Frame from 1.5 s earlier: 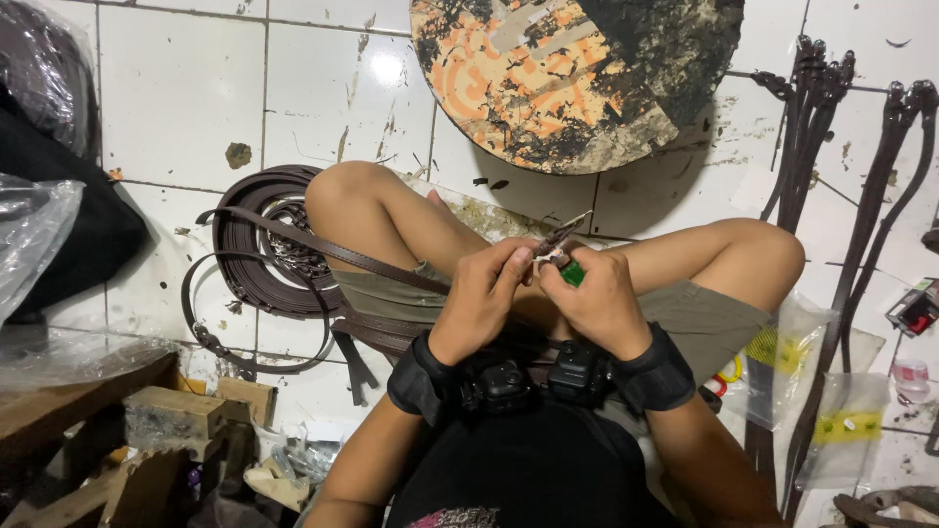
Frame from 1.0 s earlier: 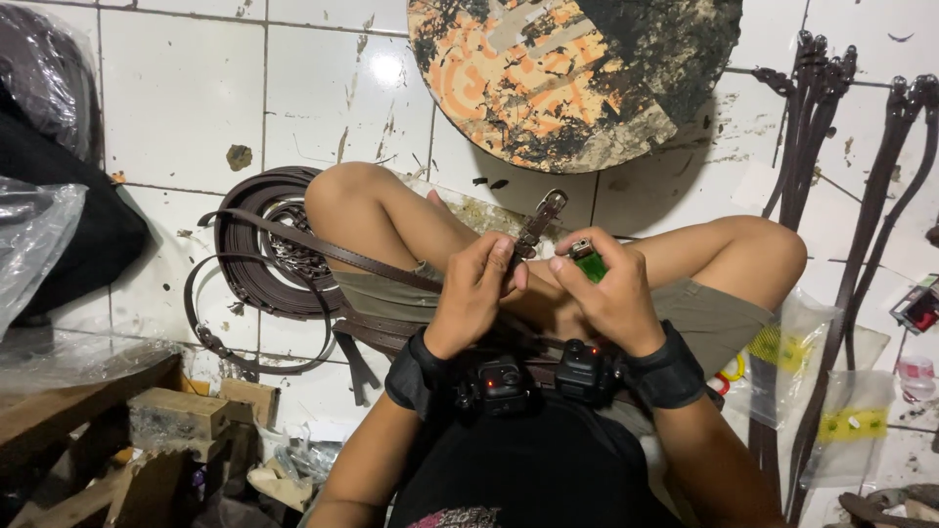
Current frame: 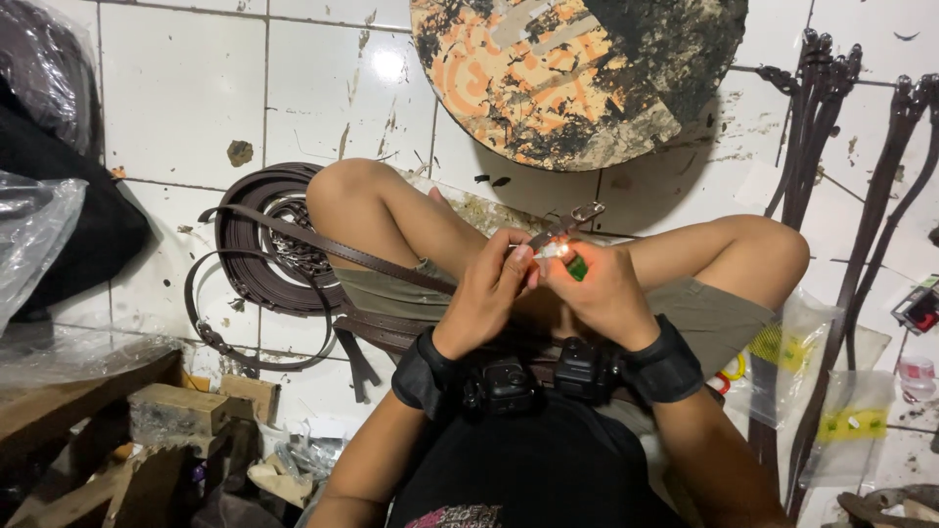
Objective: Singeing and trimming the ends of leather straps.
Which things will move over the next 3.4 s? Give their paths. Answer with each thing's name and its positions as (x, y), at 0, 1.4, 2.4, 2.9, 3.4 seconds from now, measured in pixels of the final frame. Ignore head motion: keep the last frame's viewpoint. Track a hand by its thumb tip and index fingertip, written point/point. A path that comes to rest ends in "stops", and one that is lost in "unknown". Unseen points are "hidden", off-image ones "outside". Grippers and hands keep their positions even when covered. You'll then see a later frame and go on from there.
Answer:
green lighter: (574, 264) (641, 246) (655, 240) (655, 254) (647, 257)
brown leather strap with buckle: (403, 274) (403, 275) (448, 294) stops
left hand: (523, 249)/(533, 249) (542, 266)/(543, 254) unknown
right hand: (549, 260)/(548, 264) (613, 250)/(606, 231) (627, 234)/(623, 233) (626, 246)/(620, 246) (622, 251)/(616, 250)

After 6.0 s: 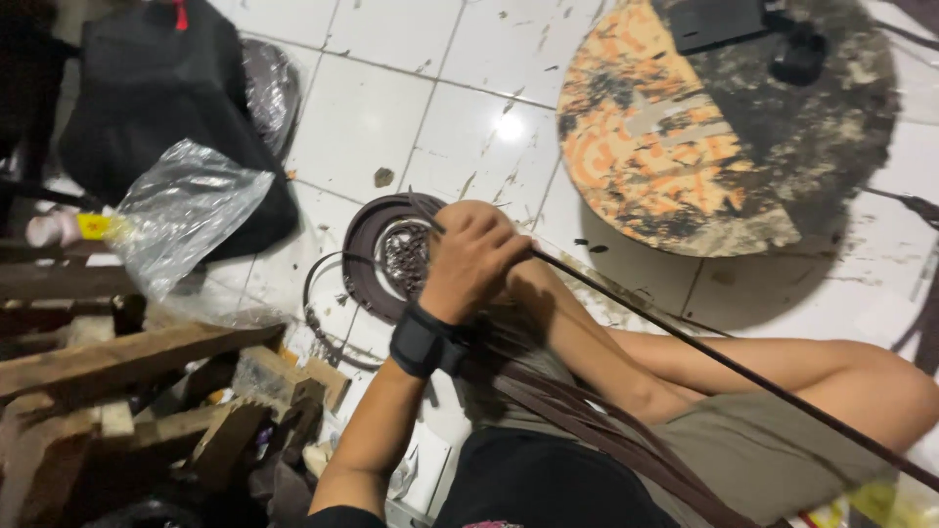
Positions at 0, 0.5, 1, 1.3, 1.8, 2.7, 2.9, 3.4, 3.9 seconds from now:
brown leather strap with buckle: (704, 352) outside outside hidden hidden hidden hidden hidden hidden
left hand: (515, 259)/(526, 243) outside unknown

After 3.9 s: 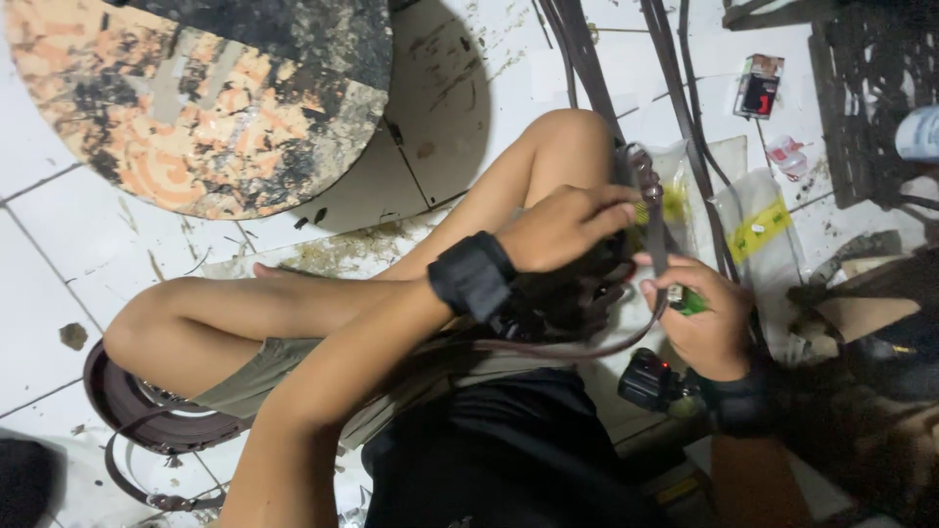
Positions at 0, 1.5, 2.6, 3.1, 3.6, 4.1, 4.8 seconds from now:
green lighter: (685, 299) (453, 174) (424, 183) (445, 208) (432, 190) (429, 205) (427, 222)
brown leather strap with buckle: (580, 353) (420, 300) (412, 301) (406, 308) (402, 312) (399, 313) (386, 316)
left hand: (626, 223)/(631, 212) (358, 234)/(380, 235) (370, 237)/(382, 237) (376, 243)/(365, 228) (364, 240)/(360, 231) (363, 242)/(352, 229) (369, 250)/(353, 234)
right hand: (641, 286)/(661, 278) (416, 181)/(413, 143) (416, 200)/(409, 198) (397, 217)/(402, 204) (415, 206)/(411, 199) (411, 211)/(430, 236) (405, 233)/(429, 236)

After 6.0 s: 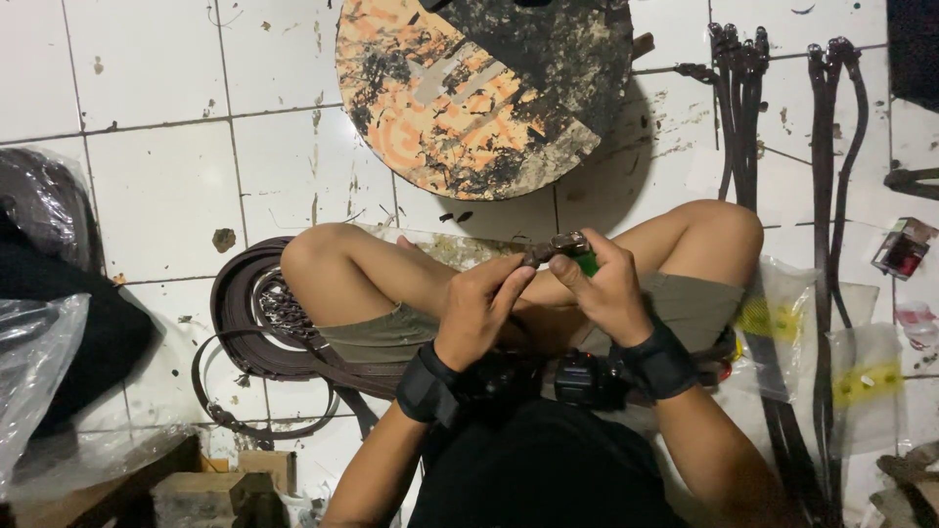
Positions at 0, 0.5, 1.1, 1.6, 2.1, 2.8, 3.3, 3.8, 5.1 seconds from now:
green lighter: (585, 258) (581, 267) (585, 265) (568, 272) (555, 275) (550, 275) (579, 260) (595, 258) (613, 249)
brown leather strap with buckle: (521, 329) (521, 329) (521, 329) (522, 274) (539, 253) (542, 247) (523, 248) (545, 265) (555, 271)
left hand: (527, 272)/(526, 256) (525, 265)/(521, 253) (512, 259)/(515, 261) (510, 257)/(523, 268) (521, 267)/(528, 248) (518, 264)/(525, 244) (509, 260)/(520, 257) (526, 271)/(527, 282) (531, 276)/(535, 276)
right hand: (554, 258)/(563, 260) (556, 263)/(570, 275) (556, 266)/(564, 261) (542, 268)/(543, 277) (533, 271)/(551, 274) (526, 274)/(541, 273) (547, 264)/(556, 243) (565, 253)/(575, 267) (584, 244)/(596, 262)

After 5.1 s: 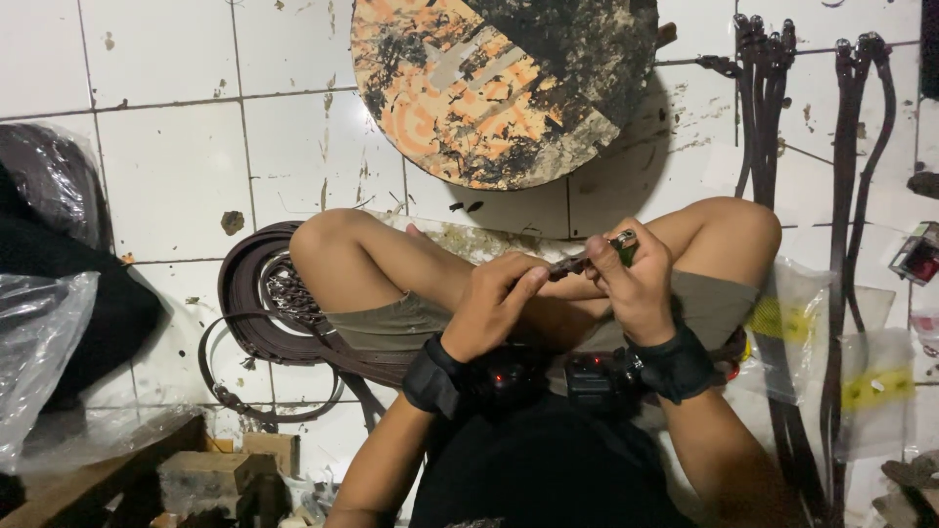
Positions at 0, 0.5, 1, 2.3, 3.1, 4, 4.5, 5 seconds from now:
green lighter: (625, 246) (657, 243) hidden (727, 265) (600, 293) (754, 313) (582, 319) (654, 301)
brown leather strap with buckle: (565, 267) (563, 260) (612, 245) (642, 244) (527, 274) (467, 295) (476, 222) (469, 247)
left hand: (541, 272)/(544, 272) (533, 267)/(535, 267) (433, 244)/(426, 246) (358, 260)/(365, 263) (451, 226)/(478, 224) (98, 279)/(121, 284) (414, 272)/(416, 246) (532, 308)/(534, 298)
right hand: (596, 240)/(607, 259) (625, 231)/(631, 255) (839, 222)/(840, 245) (693, 264)/(695, 275) (572, 301)/(577, 305) (715, 315)/(723, 312) (583, 307)/(573, 294) (614, 295)/(630, 268)

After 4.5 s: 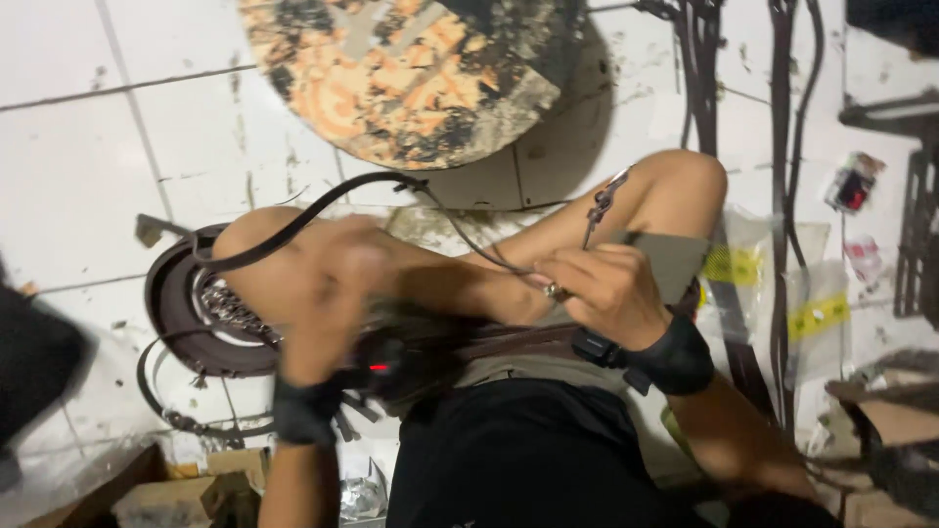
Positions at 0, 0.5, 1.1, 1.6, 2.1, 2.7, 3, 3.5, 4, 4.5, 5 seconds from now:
green lighter: (555, 292) (628, 267) (590, 233) (583, 247) (604, 254) (770, 212) (695, 238) (593, 274) (698, 241) (618, 269) (608, 264)
brown leather strap with buckle: (433, 198) (428, 228) (423, 205) (420, 203) (423, 203) (498, 246) (553, 214) (521, 267) (513, 243) (515, 266) (521, 286)
small strap keeper loop: hidden hidden (532, 252) (512, 264) (523, 272) (454, 258) (401, 240) (309, 260) (215, 280) (347, 281) (480, 282)
left hand: (370, 260)/(369, 230) (502, 286)/(503, 275) (454, 265)/(463, 240) (525, 278)/(520, 247) (531, 284)/(525, 257) (465, 271)/(457, 241) (414, 252)/(406, 224) (482, 287)/(486, 263) (269, 265)/(253, 234) (85, 338)/(52, 322) (488, 296)/(479, 264)
right hand: (554, 279)/(544, 267) (587, 265)/(602, 235) (549, 240)/(546, 234) (532, 241)/(538, 230) (549, 245)/(558, 232) (714, 187)/(731, 185) (844, 228)/(843, 247) (561, 275)/(556, 232) (653, 248)/(657, 241) (593, 277)/(597, 268) (566, 267)/(570, 243)

